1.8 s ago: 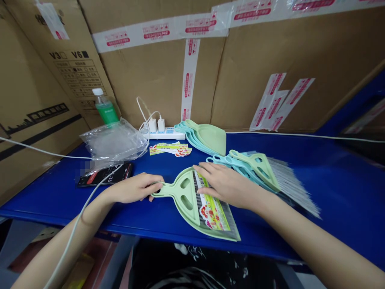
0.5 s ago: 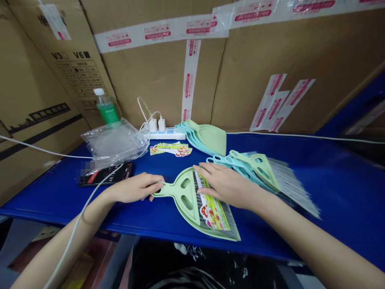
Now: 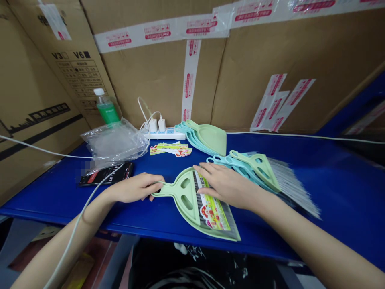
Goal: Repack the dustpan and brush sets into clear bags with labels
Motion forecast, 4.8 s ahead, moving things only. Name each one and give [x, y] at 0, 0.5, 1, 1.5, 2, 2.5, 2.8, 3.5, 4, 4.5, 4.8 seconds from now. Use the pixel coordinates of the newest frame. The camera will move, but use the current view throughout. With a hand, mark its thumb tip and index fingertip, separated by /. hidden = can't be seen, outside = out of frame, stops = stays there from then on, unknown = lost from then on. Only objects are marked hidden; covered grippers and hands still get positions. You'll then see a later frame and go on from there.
clear plastic bag: hidden hidden hidden hidden [121, 143] [125, 144] [117, 144] [112, 147] [114, 148] [135, 150] [138, 156]
left hand: [167, 186]/[158, 195] [168, 185]/[157, 195] [139, 155]/[140, 154] [137, 158]/[137, 156] [140, 157]/[143, 155] [132, 161]/[139, 165] [126, 162]/[134, 160] [118, 164]/[128, 169] [123, 165]/[130, 168] [145, 170]/[149, 176] [152, 175]/[155, 182]
right hand: [194, 189]/[191, 169] [197, 183]/[192, 171] [211, 172]/[197, 169] [211, 171]/[197, 169] [214, 167]/[202, 166] [206, 169]/[203, 170] [206, 169]/[204, 170] [206, 170]/[204, 170] [206, 170]/[204, 171] [202, 169]/[196, 169] [205, 166]/[201, 171]

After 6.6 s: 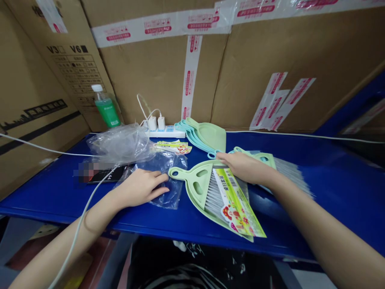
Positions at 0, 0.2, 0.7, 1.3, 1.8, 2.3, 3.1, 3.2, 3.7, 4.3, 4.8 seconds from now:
green dustpan and brush set: [211, 194] [213, 196] [204, 197] [196, 192] [194, 193] [193, 193] [193, 193] [193, 193] [193, 192] [192, 196] [188, 199]
colourful paper label: [237, 202] [240, 204] [229, 207] [216, 202] [228, 199] [227, 197] [210, 199] [210, 199] [211, 193] [212, 196] [206, 201]
clear plastic bag: [155, 180] [156, 180] [162, 181] [163, 181] [162, 181] [162, 181] [161, 182] [161, 182] [156, 184] [164, 193] [169, 196]
left hand: [168, 188]/[163, 185] [168, 186]/[158, 189] [170, 186]/[167, 194] [169, 187]/[174, 188] [168, 185]/[172, 187] [168, 186]/[172, 189] [168, 184]/[171, 189] [167, 181]/[168, 185] [127, 158]/[129, 159] [151, 169]/[151, 169] [154, 173]/[152, 177]
right hand: [222, 164]/[223, 169] [222, 162]/[224, 169] [215, 161]/[217, 169] [206, 162]/[200, 162] [207, 172]/[204, 171] [212, 186]/[206, 176] [204, 184]/[211, 174] [203, 181]/[211, 174] [212, 160]/[208, 164] [212, 162]/[211, 163] [204, 165]/[202, 165]

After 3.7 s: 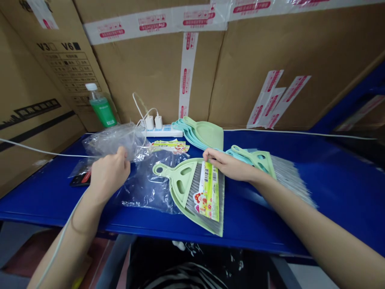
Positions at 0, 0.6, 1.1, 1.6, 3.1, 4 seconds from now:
green dustpan and brush set: [191, 192] [190, 195] [186, 199] [178, 194] [178, 188] [178, 189]
colourful paper label: [208, 192] [210, 195] [203, 200] [191, 195] [194, 187] [194, 191]
clear plastic bag: [153, 185] [162, 193] [166, 196] [164, 194] [191, 197] [191, 199]
left hand: [124, 159]/[126, 159] [147, 169]/[148, 169] [151, 173]/[149, 177] [140, 168]/[141, 172] [139, 167]/[137, 174] [163, 186]/[165, 185]
right hand: [209, 159]/[206, 163] [209, 161]/[208, 162] [201, 164]/[200, 164] [198, 165]/[197, 166] [212, 168]/[199, 158] [210, 166]/[206, 168]

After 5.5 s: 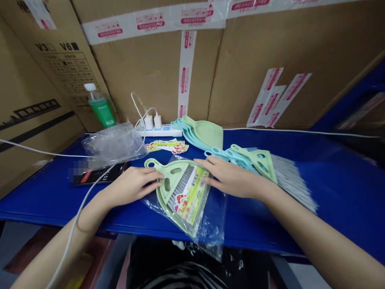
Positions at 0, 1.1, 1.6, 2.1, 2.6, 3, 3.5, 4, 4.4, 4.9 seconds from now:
green dustpan and brush set: [179, 190] [181, 191] [182, 191] [189, 190] [195, 190] stops
colourful paper label: [192, 197] [185, 201] [184, 202] [191, 200] [197, 201] stops
clear plastic bag: [189, 203] [186, 209] [186, 207] [192, 205] [199, 205] stops
left hand: [161, 183]/[164, 182] [161, 178]/[158, 180] [160, 177]/[157, 178] [159, 177]/[158, 178] [160, 179]/[160, 180] [160, 181]/[162, 182] [160, 182]/[163, 182] stops
right hand: [202, 176]/[190, 162] [202, 172]/[186, 162] [201, 171]/[188, 158] [214, 175]/[196, 159] [222, 178]/[201, 161] [221, 178]/[200, 162] [221, 176]/[200, 162] [221, 177]/[199, 162] [219, 175]/[199, 163] [214, 160]/[205, 159]

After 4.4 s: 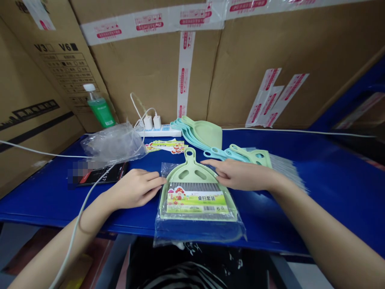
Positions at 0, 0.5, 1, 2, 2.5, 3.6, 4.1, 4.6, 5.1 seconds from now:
pile of green and blue brushes: [260, 165] [260, 165] [267, 168] [278, 171] [282, 172] stops
right hand: [218, 175]/[198, 163] [213, 160]/[204, 159] [217, 159]/[205, 160] [217, 157]/[218, 160] [217, 156]/[216, 156] [204, 165]/[214, 174] stops

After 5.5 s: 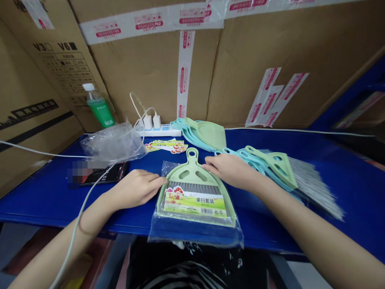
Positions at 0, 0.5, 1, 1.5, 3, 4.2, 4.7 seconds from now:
clear plastic bag: [196, 206] [196, 206] [196, 206] [198, 204] [196, 194] stops
left hand: [161, 185]/[163, 186] [161, 185]/[164, 186] [169, 214]/[169, 203] [161, 257]/[187, 209] [172, 206]/[166, 214] [167, 193]/[168, 198] [165, 192]/[170, 199]
right hand: [204, 164]/[212, 174] [204, 164]/[212, 173] [204, 164]/[213, 173] [206, 163]/[213, 169] [218, 206]/[221, 213] [218, 198]/[210, 197] [220, 195]/[211, 199]

